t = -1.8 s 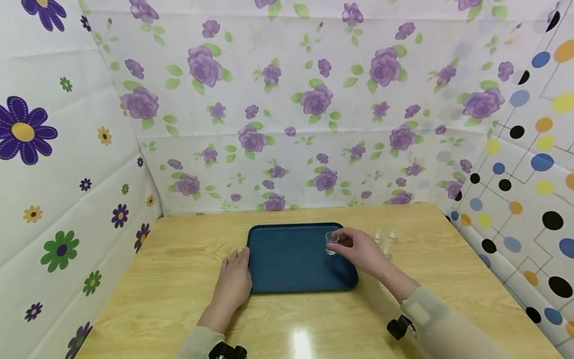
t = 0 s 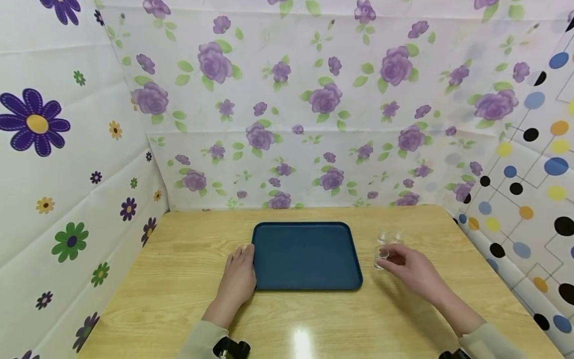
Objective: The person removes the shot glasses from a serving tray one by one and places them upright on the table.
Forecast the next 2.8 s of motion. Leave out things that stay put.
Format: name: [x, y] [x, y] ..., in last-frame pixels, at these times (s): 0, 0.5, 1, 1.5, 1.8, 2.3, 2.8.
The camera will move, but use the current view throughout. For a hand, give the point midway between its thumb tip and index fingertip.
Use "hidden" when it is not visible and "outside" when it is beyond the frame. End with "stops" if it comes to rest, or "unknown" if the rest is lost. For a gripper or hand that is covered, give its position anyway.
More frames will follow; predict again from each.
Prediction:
clear shot glass: [381, 259] [399, 267] [414, 262] [408, 253] [404, 250] stops
right hand: [370, 254] [389, 260] [403, 255] [399, 247] [396, 245] [395, 244] [400, 235]

